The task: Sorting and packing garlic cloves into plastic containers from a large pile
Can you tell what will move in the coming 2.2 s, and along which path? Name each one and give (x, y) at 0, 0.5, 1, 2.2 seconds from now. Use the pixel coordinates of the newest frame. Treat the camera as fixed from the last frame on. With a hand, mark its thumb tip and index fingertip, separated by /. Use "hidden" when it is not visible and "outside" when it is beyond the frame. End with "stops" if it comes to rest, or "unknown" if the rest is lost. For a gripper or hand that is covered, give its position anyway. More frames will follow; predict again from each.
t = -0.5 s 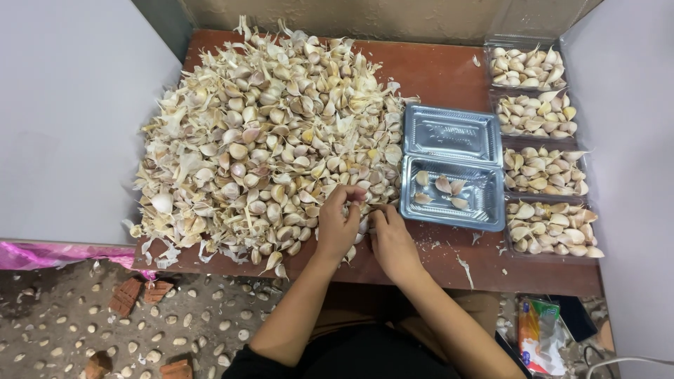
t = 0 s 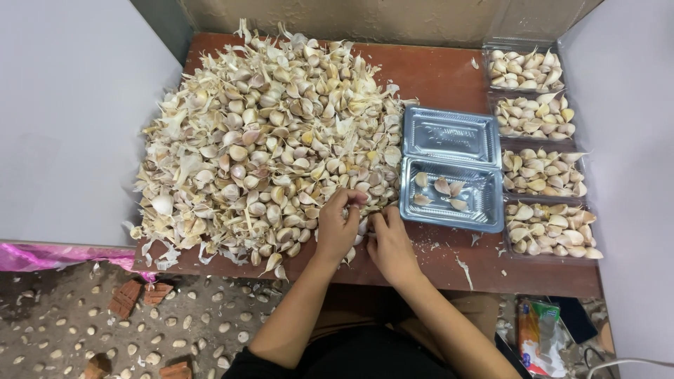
garlic clove: hidden (383, 234) (418, 220) (417, 204)
left hand: (353, 205)/(365, 201) (374, 207)/(379, 201) (412, 219)/(412, 212) (402, 209)/(402, 208)
right hand: (372, 241)/(373, 226) (382, 241)/(386, 227) (414, 226)/(428, 213) (437, 214)/(441, 197)

